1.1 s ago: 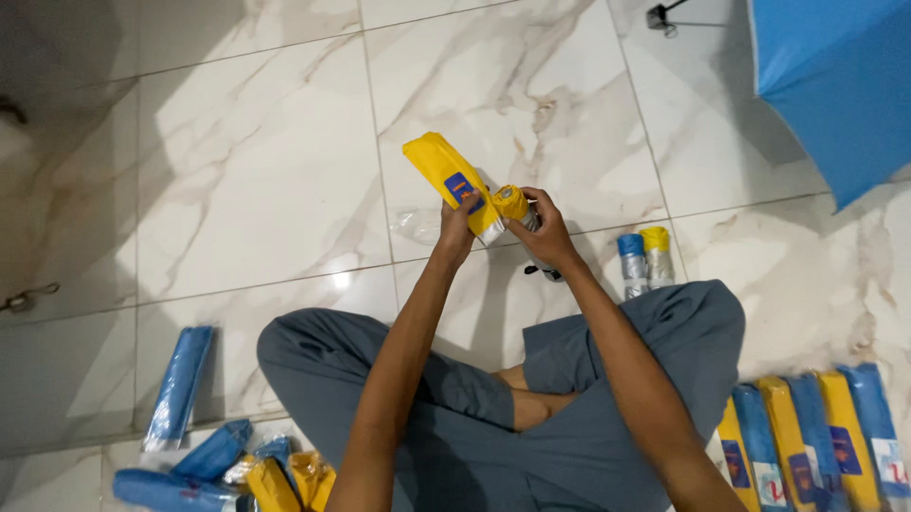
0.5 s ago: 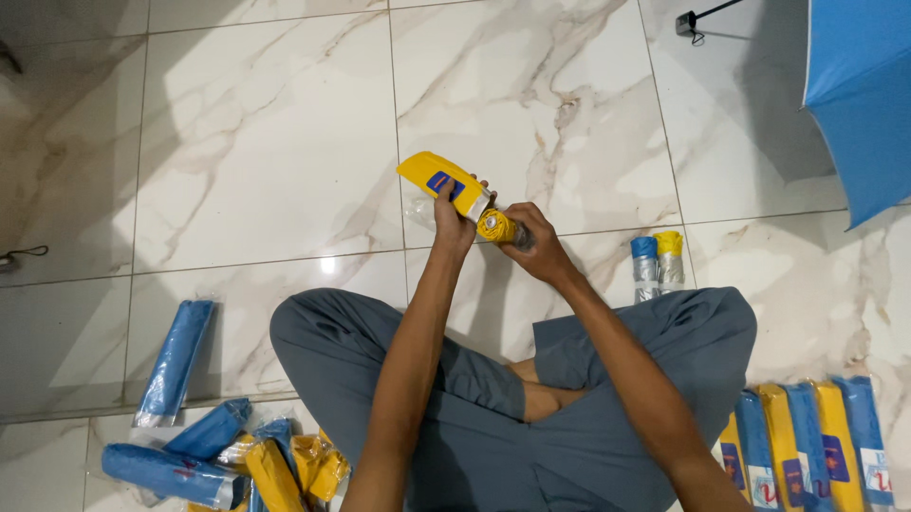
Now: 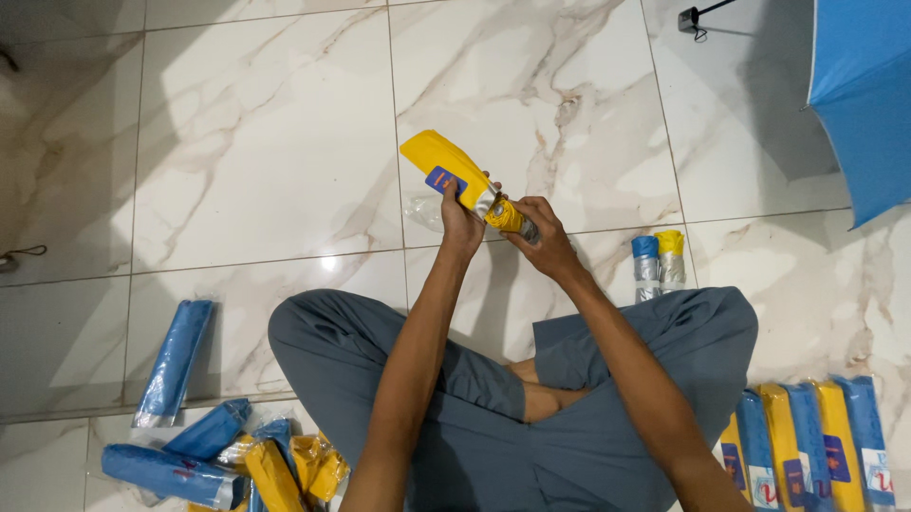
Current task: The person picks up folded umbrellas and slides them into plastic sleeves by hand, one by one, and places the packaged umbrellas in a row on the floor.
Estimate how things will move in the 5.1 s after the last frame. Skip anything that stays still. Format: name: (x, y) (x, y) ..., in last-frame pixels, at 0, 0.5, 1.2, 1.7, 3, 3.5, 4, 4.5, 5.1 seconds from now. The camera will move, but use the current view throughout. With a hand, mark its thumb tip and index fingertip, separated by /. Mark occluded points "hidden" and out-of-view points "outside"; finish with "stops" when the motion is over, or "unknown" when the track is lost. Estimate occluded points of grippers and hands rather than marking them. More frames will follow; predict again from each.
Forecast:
yellow umbrella sleeve with blue tag: (448, 169) (452, 169) (453, 162) (459, 162) (441, 174) (421, 176) (412, 173) (409, 172) (417, 174)
folded silver and yellow umbrella: (521, 225) (542, 218) (541, 235) (537, 260) (504, 237) (496, 226) (491, 221) (488, 217) (484, 216)
left hand: (458, 179)/(477, 173) (461, 178)/(482, 172) (446, 183)/(481, 167) (508, 183)/(497, 179) (475, 175)/(465, 183) (462, 175)/(457, 180) (455, 172)/(456, 180) (457, 174)/(461, 180) (465, 179)/(468, 185)
right hand: (506, 234)/(510, 204) (513, 225)/(511, 204) (506, 227)/(509, 194) (511, 218)/(518, 203) (508, 242)/(508, 251) (528, 253)/(530, 235) (527, 264)/(530, 224) (525, 248)/(526, 222) (524, 235)/(523, 229)

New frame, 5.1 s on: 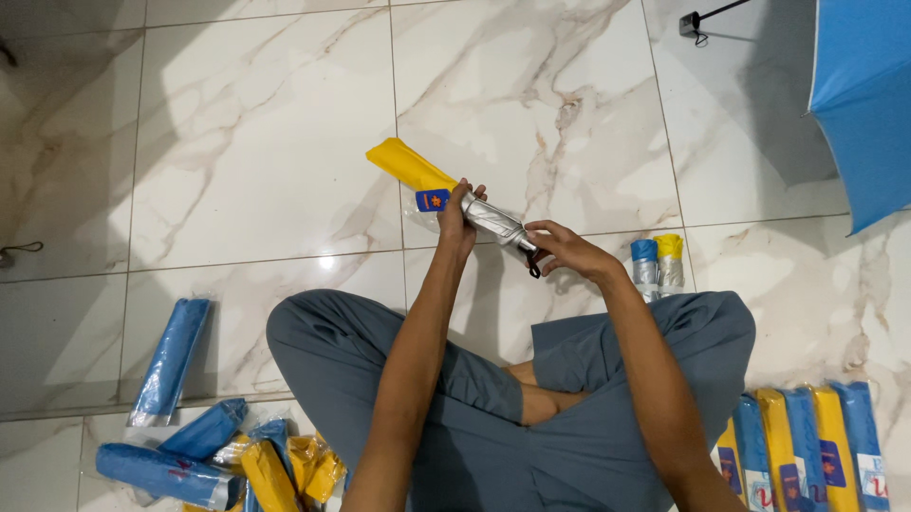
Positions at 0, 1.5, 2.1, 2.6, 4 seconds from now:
yellow umbrella sleeve with blue tag: (419, 174) (417, 178) (423, 175) (430, 176) (440, 180)
left hand: (466, 178)/(469, 185) (469, 180)/(471, 189) (476, 181)/(479, 190) (480, 183)/(479, 192) (489, 185)/(494, 197)
right hand: (525, 235)/(524, 230) (516, 252)/(529, 211) (509, 250)/(522, 218) (513, 226)/(515, 223) (507, 230)/(516, 216)

